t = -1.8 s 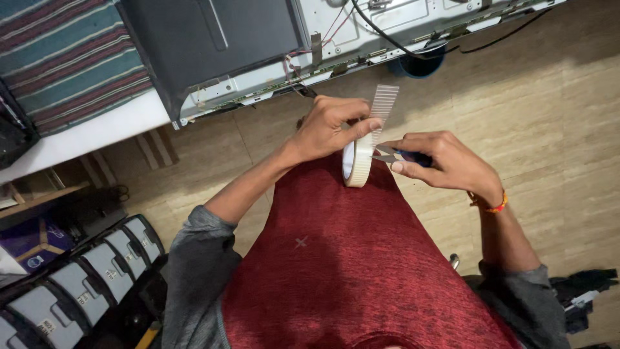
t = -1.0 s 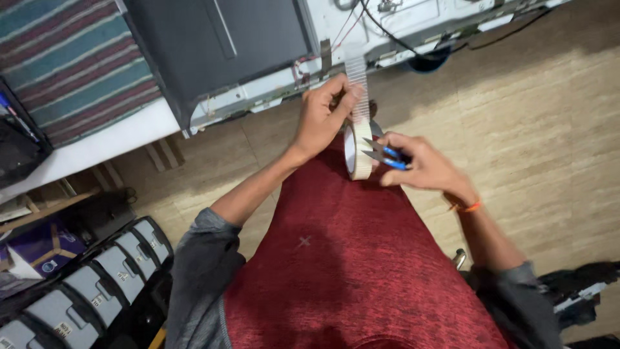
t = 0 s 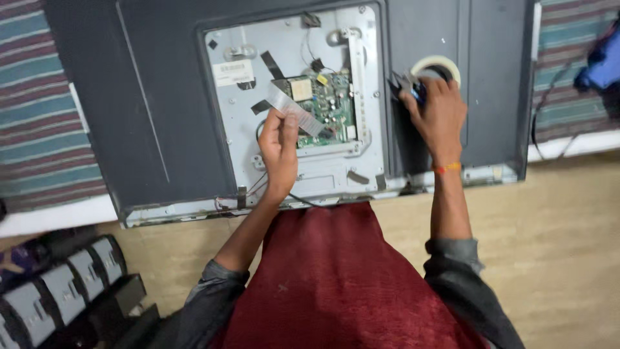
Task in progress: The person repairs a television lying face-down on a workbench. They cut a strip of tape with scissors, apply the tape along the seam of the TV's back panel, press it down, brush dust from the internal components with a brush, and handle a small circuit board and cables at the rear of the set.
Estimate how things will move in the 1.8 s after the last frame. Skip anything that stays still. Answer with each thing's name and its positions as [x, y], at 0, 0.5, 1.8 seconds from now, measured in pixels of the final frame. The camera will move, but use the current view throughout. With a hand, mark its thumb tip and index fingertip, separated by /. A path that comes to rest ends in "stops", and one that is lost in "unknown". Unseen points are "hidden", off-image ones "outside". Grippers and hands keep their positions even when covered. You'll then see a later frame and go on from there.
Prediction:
blue-handled snip scissors: [407, 88] [419, 84] hidden
strip of filament tape: [294, 111] [305, 19] hidden
left hand: [295, 118]/[300, 119] [303, 48]/[318, 42] unknown
right hand: [407, 92]/[426, 78] [329, 24]/outside unknown

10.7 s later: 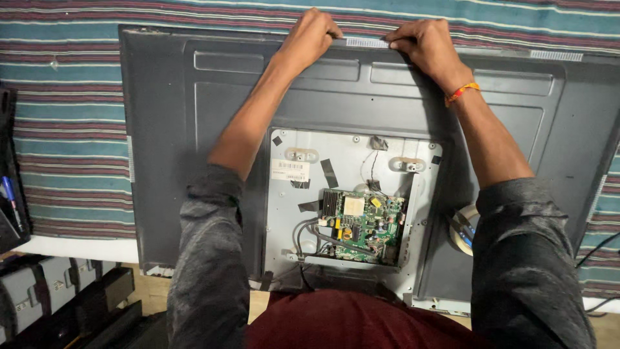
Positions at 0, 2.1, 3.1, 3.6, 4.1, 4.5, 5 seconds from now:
roll of filament tape: [465, 231] [477, 233] [389, 327] [300, 310] [220, 294] [182, 285] [180, 281]
blue-handled snip scissors: [462, 228] [467, 243] outside [330, 333] [227, 332] [183, 326] [181, 320]
right hand: [389, 43]/[385, 33] [513, 191]/[521, 191] [405, 305]/[411, 290] [320, 299]/[328, 286] [254, 286]/[251, 281] [220, 282]/[214, 275] [218, 282]/[212, 275]

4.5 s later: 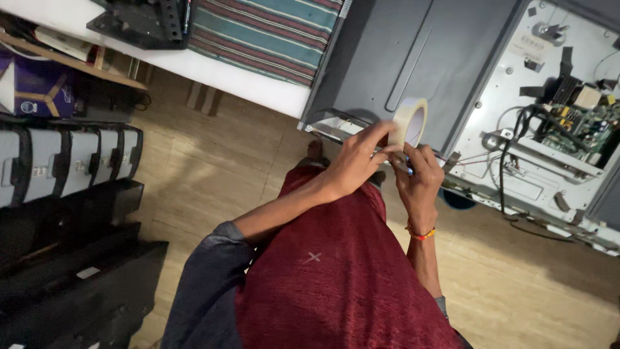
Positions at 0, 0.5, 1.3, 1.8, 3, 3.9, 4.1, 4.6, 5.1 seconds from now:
roll of filament tape: [408, 125] [393, 128] [366, 144] [372, 165] [381, 127] [386, 132] [389, 131] [375, 143] [378, 145]
blue-handled snip scissors: [408, 165] [396, 167] [383, 173] hidden [370, 160] [368, 165] [368, 164] [365, 173] [382, 162]
left hand: [393, 149]/[392, 129] [382, 147]/[380, 124] [367, 142]/[369, 120] [356, 148]/[368, 150] [357, 129]/[357, 124] [359, 135]/[360, 129] [359, 134]/[362, 121] [348, 138]/[347, 133] [361, 145]/[359, 135]
right hand: [393, 157]/[402, 143] [381, 161]/[389, 147] [365, 175]/[370, 158] [385, 194]/[386, 176] [363, 153]/[375, 142] [371, 160]/[378, 146] [372, 160]/[379, 146] [366, 170]/[371, 153] [366, 167]/[389, 137]

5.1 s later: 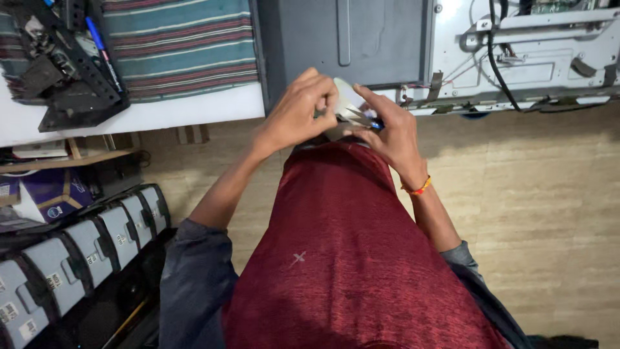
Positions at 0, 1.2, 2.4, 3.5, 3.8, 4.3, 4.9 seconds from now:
roll of filament tape: [350, 103] [331, 145] [322, 152] [304, 172] [313, 173] [335, 170] [251, 146]
blue-handled snip scissors: [362, 118] [355, 119] [349, 99] [333, 153] [335, 151] [351, 144] [272, 136]
strip of filament tape: hidden hidden hidden [298, 134] [304, 136] [319, 139] [207, 117]
left hand: [332, 112]/[325, 103] [323, 136]/[316, 125] [329, 126]/[317, 123] [307, 142]/[289, 144] [313, 142]/[298, 145] [328, 141]/[313, 148] [203, 122]/[207, 119]
right hand: [349, 131]/[357, 90] [331, 136]/[339, 125] [328, 111]/[336, 104] [328, 172]/[322, 147] [331, 175]/[330, 156] [351, 168]/[345, 149] [264, 159]/[267, 133]

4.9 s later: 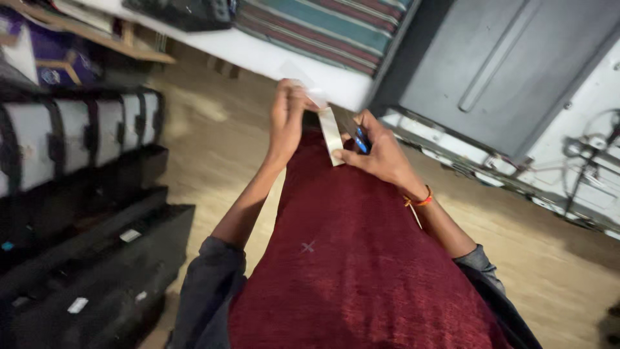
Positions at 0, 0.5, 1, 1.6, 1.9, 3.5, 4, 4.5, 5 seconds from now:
roll of filament tape: [331, 136] outside [318, 4] stops
blue-handled snip scissors: [359, 139] [294, 8] outside stops
strip of filament tape: [304, 86] outside outside outside outside outside outside outside outside
left hand: [299, 90]/[302, 87] outside outside outside outside unknown
right hand: [338, 154]/[351, 130] [287, 25]/outside outside outside outside outside outside outside outside

